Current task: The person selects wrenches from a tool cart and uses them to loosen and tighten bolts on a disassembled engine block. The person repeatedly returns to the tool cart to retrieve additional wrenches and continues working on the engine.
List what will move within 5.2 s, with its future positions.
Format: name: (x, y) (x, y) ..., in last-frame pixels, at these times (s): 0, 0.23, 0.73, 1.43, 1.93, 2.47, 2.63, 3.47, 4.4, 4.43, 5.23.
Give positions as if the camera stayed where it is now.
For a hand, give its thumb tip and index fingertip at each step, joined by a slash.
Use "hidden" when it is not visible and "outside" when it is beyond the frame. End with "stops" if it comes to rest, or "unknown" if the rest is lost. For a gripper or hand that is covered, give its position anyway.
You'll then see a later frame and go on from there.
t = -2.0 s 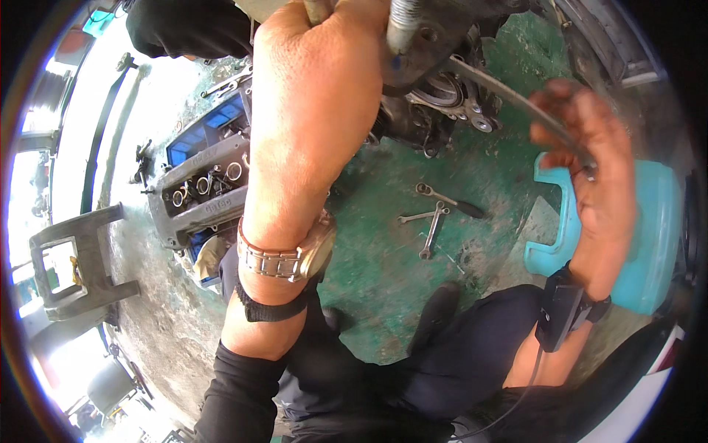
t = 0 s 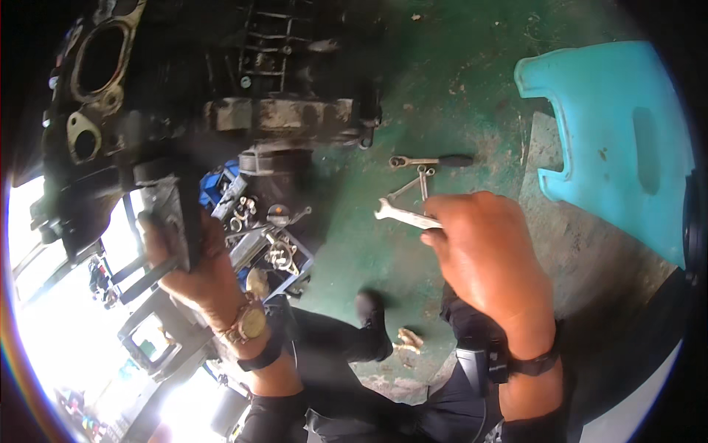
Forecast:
large combination wrench: (418, 219) (424, 251) (427, 355) hidden hidden outside outside outside (192, 436) (193, 435) outside
left hand: (135, 226)/(168, 200) (149, 213)/(183, 201) (257, 381)/(285, 381) outside outside outside outside outside outside outside outside
right hand: (434, 234)/(438, 224) (441, 262)/(444, 243) (447, 370)/(451, 372) outside outside outside outside outside (193, 437)/(195, 436) (194, 436)/(196, 435) outside

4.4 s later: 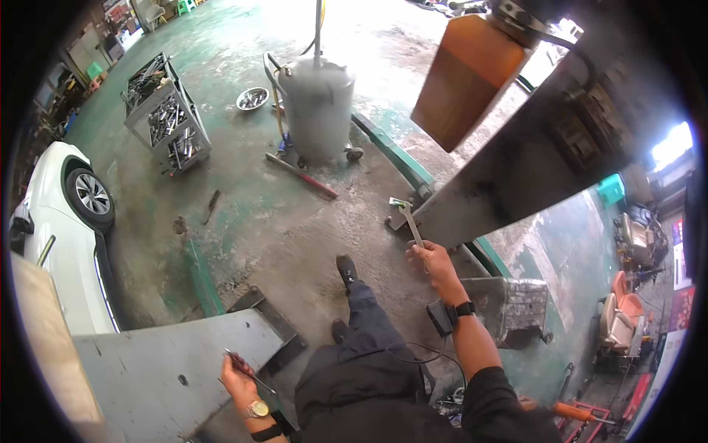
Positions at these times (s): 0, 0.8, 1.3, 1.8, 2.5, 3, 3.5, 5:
large combination wrench: (415, 230) (284, 84) (239, 62) (207, 49) (224, 51) (198, 65) (177, 72) (169, 71)
small silver combination wrench: (250, 373) (209, 268) (190, 108) (188, 96) (143, 123) (141, 132) (158, 115) (159, 109)
left hand: (223, 353)/(233, 355) (181, 254)/(189, 254) (184, 107)/(190, 107) (183, 94)/(188, 95) (131, 126)/(136, 124) (127, 142)/(131, 139) (141, 127)/(145, 126) (157, 110)/(159, 108)
right hand: (415, 246)/(411, 248) (292, 94)/(291, 88) (205, 70)/(204, 66) (201, 57)/(201, 57) (225, 56)/(224, 57) (200, 63)/(202, 65) (182, 66)/(182, 68) (175, 65)/(176, 69)

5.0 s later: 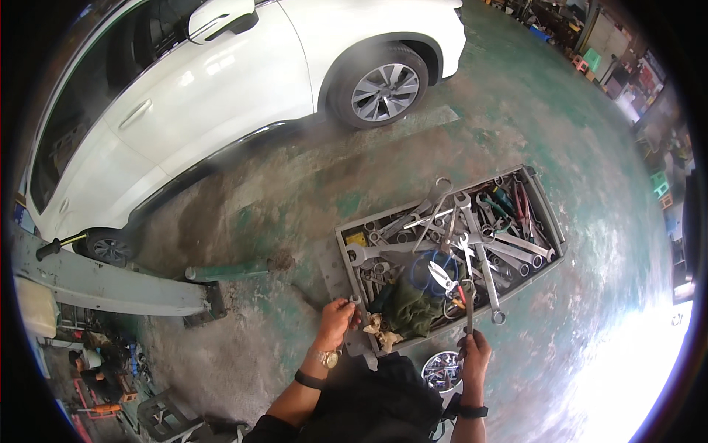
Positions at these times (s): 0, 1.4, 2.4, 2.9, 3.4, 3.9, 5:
large combination wrench: (469, 312) (388, 318) (394, 313) (390, 318) (368, 317) stops
small silver combination wrench: (350, 310) (371, 323) (378, 316) (375, 317) (355, 317) (355, 320) (358, 312)
dark green cloth: (410, 308) (410, 308) (410, 308) (410, 308) (410, 308) (406, 304) (471, 275)
left hand: (353, 303)/(356, 307) (387, 315)/(384, 317) (394, 313)/(392, 315) (390, 310)/(387, 315) (361, 292)/(364, 301) (364, 295)/(365, 301) (368, 293)/(372, 299)
right hand: (470, 335)/(465, 331) (398, 343)/(397, 335) (402, 339)/(395, 335) (394, 343)/(387, 337) (397, 328)/(401, 311) (390, 322)/(391, 295) (511, 261)/(510, 249)

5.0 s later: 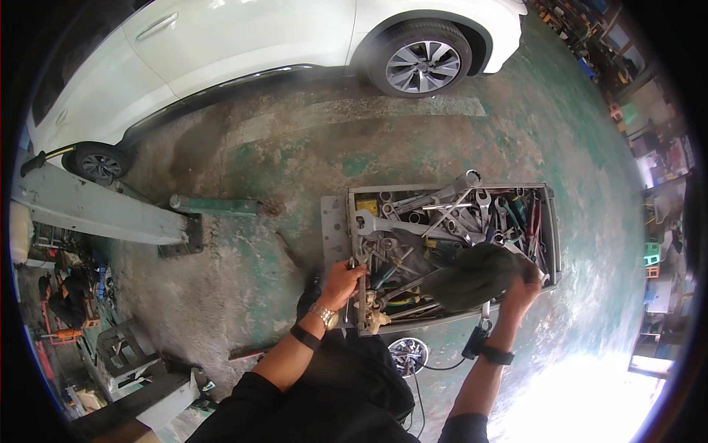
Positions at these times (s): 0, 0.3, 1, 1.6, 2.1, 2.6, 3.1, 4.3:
dark green cloth: (476, 277) (486, 266) (447, 260) (453, 267) stops
right hand: (515, 275)/(519, 263) (520, 264)/(523, 247) (465, 256)/(469, 239) (378, 278)/(380, 271) (397, 290)/(399, 285) (397, 292)/(400, 287) (399, 279)/(401, 271) (412, 275)/(412, 265)

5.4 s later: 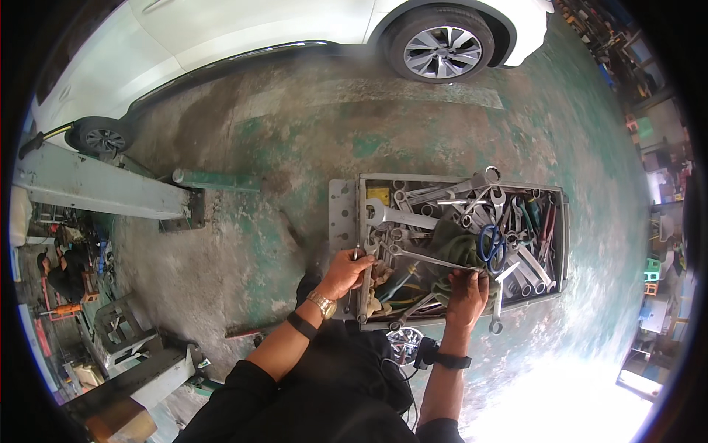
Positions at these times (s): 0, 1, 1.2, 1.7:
large combination wrench: (366, 286) (356, 274) (356, 269) (363, 274)
small silver combination wrench: (354, 271) (341, 266) (340, 264) (349, 263)
right hand: (476, 273)/(473, 269) (396, 298)/(396, 288) (425, 307)/(429, 298) (435, 270)/(469, 267)

